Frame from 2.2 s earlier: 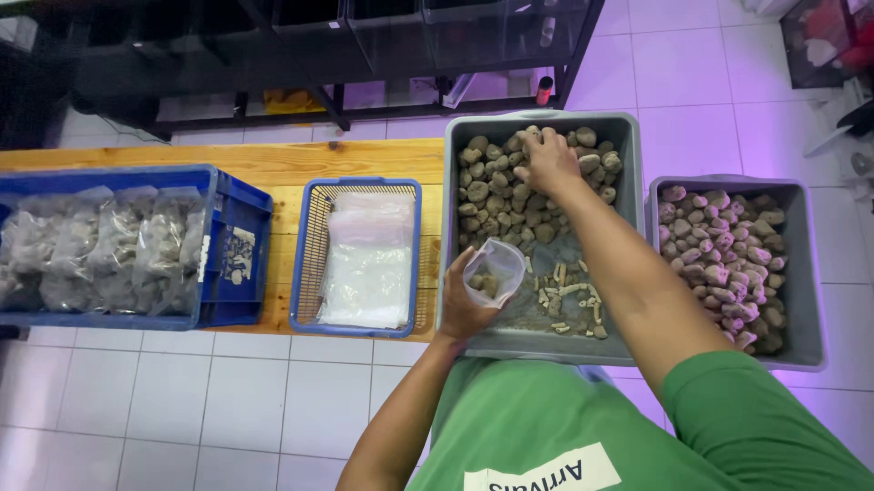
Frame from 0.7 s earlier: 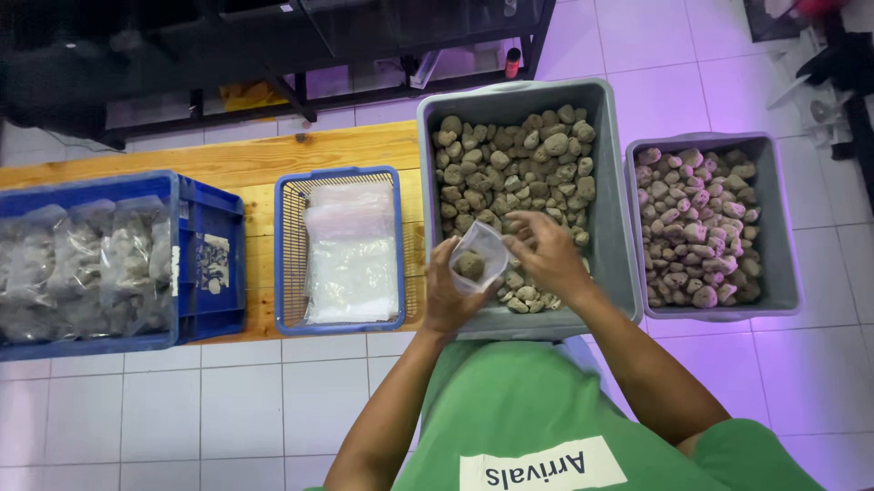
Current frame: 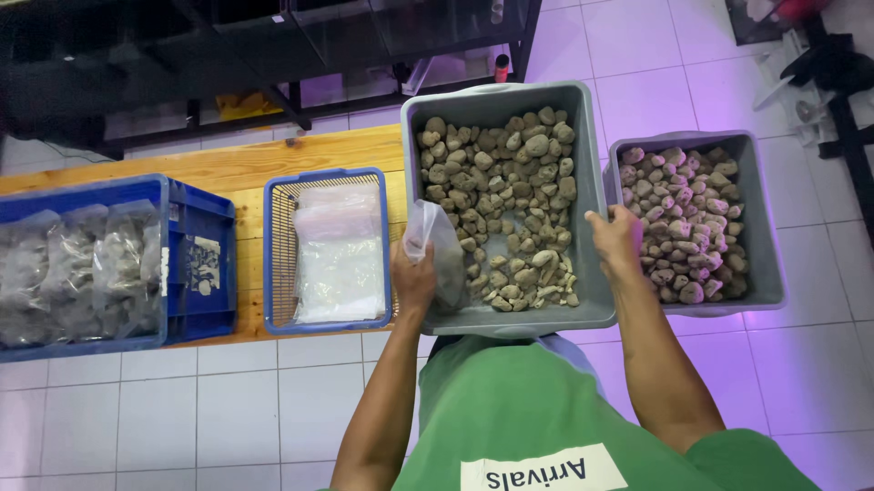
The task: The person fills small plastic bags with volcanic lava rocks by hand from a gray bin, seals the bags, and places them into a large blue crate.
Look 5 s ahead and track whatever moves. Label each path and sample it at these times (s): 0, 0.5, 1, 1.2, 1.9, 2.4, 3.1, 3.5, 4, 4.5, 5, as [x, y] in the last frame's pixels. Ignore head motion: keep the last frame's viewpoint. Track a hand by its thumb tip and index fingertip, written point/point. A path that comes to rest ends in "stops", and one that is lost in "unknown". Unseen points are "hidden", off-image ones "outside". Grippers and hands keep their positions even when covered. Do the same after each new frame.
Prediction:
small clear plastic bag: [434, 250] [429, 249] [435, 265] [436, 268] [447, 255] [451, 243] [456, 253] stops
large gray bin of lava rocks: [505, 209] [497, 183] [505, 190] stops
left hand: [430, 244]/[420, 244] [427, 255]/[420, 262] [432, 273]/[425, 282] [435, 278]/[424, 285] [449, 265]/[440, 266] [459, 254]/[448, 253] [481, 285]/[423, 211] [468, 286]/[419, 219] [468, 287]/[416, 220] [466, 281]/[416, 219] [469, 287]/[425, 217]
right hand: [586, 216]/[598, 215] [596, 212]/[607, 213] [609, 226]/[614, 229] [607, 230]/[615, 231] [586, 206]/[603, 198] [494, 215]/[502, 205] [467, 235]/[456, 241] [516, 271]/[515, 257] [472, 239]/[473, 213] [522, 257]/[513, 247] [518, 262]/[509, 250]

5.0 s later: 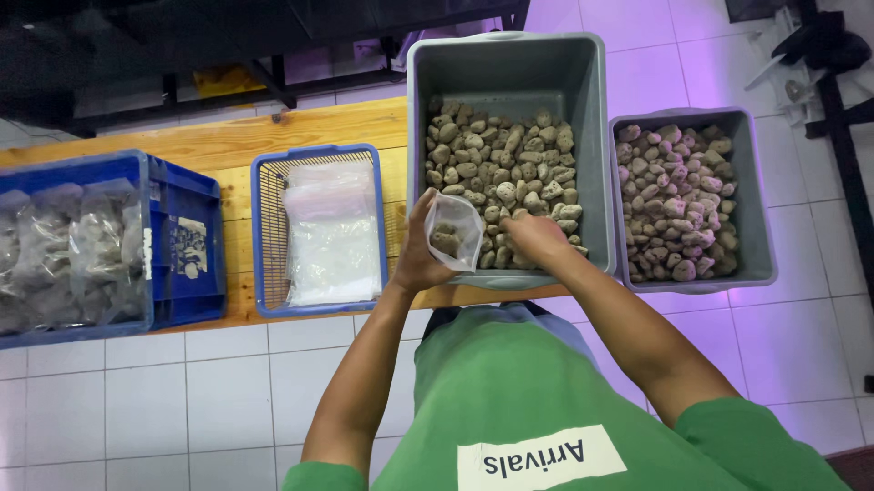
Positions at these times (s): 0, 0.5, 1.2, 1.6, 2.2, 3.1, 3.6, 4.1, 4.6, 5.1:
pale lava rock: hidden hidden hidden hidden hidden hidden hidden [491, 191] [452, 237] hidden
left hand: [471, 262]/[426, 190] [469, 261]/[420, 190] [469, 260]/[418, 191] [469, 260]/[417, 188] [468, 257]/[418, 191] [472, 262]/[418, 192] [468, 259]/[419, 192] [470, 258]/[419, 190] [470, 252]/[418, 188] [477, 237]/[425, 177]
right hand: [516, 239]/[507, 227] [518, 231]/[508, 215] [500, 166]/[500, 160] [499, 205]/[500, 183] [498, 171]/[494, 162] [482, 192]/[477, 178] [498, 213]/[492, 200] [492, 199]/[491, 177] [483, 183]/[476, 178] [546, 177]/[538, 168]

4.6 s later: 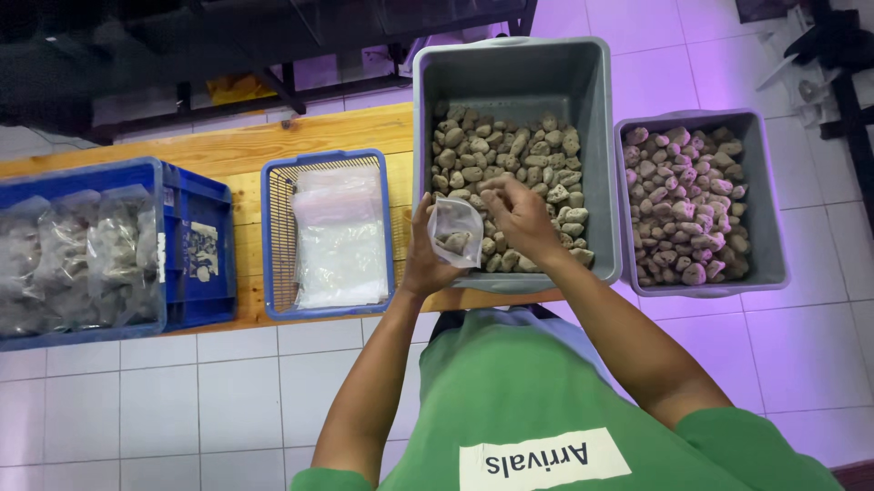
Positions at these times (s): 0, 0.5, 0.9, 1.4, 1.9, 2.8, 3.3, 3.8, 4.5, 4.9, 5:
small clear plastic bag: [455, 233] [464, 221] [456, 222] [459, 238] [470, 241] stops
left hand: [475, 257]/[424, 193] [483, 241]/[430, 182] [477, 242]/[420, 187] [482, 256]/[423, 203] [488, 261]/[434, 203] stops
right hand: [488, 188]/[482, 183] [551, 182]/[543, 173] [576, 178]/[568, 168] [587, 195]/[580, 186] [523, 227]/[521, 205] [522, 210]/[519, 199] [535, 223]/[533, 209] [504, 197]/[502, 185] [497, 255]/[501, 241] [478, 233]/[471, 213] [482, 224]/[477, 204]

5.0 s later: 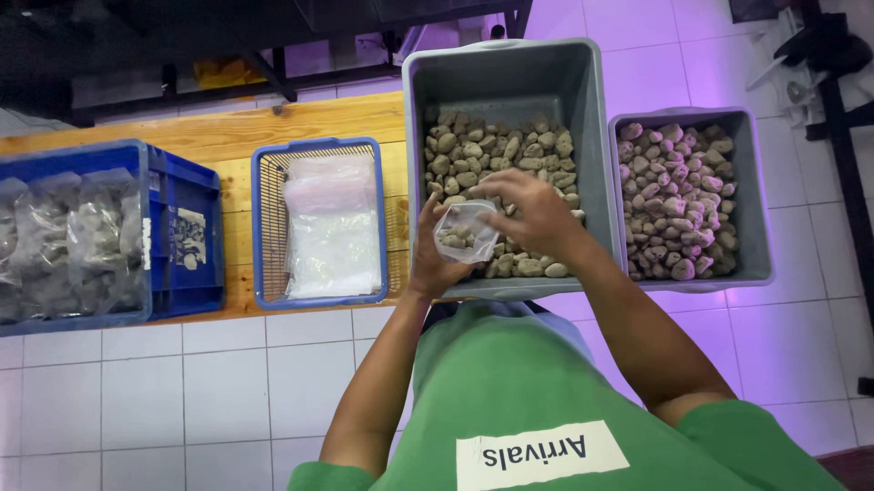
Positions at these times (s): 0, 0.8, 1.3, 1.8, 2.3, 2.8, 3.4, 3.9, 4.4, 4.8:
right hand: [480, 214]/[475, 194] [529, 197]/[524, 180] [532, 215]/[529, 203] [526, 210]/[525, 194] [501, 214]/[498, 206] [488, 266]/[490, 246] [518, 250]/[514, 225] [517, 231]/[513, 224] [481, 224]/[480, 200] [513, 234]/[512, 218]

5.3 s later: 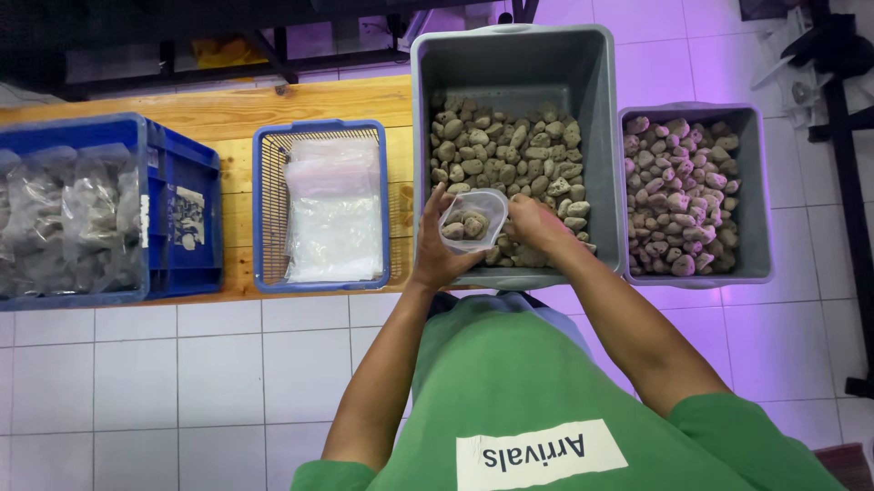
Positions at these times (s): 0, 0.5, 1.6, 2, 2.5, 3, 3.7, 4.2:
right hand: [504, 227]/[505, 213] [500, 218]/[508, 207] [531, 258]/[523, 248] [528, 263]/[521, 249] [494, 198]/[491, 181] [505, 252]/[499, 234] [521, 170]/[525, 166] [513, 200]/[515, 192]

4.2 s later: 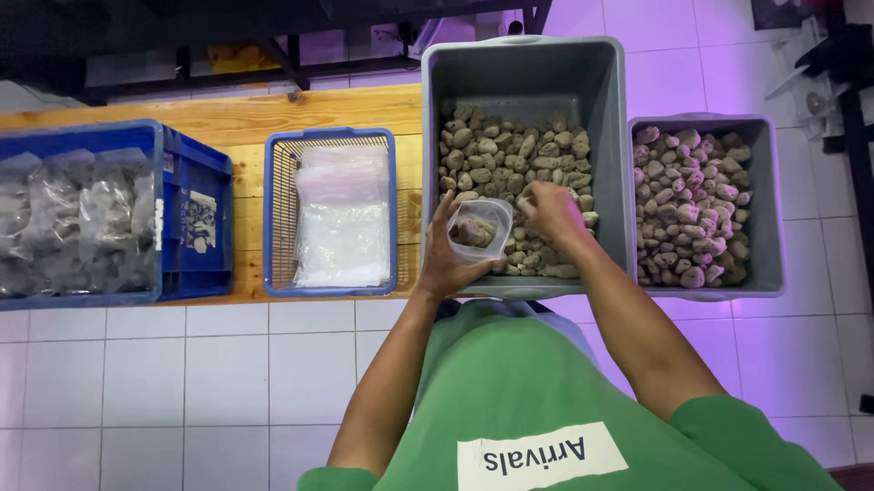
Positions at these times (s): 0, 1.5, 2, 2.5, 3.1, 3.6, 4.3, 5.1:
right hand: [522, 210]/[524, 202] [517, 180]/[513, 172] [529, 212]/[527, 210] [523, 196]/[530, 185] [521, 183]/[524, 174] [513, 236]/[518, 224] [515, 228]/[525, 233] [519, 196]/[519, 189]

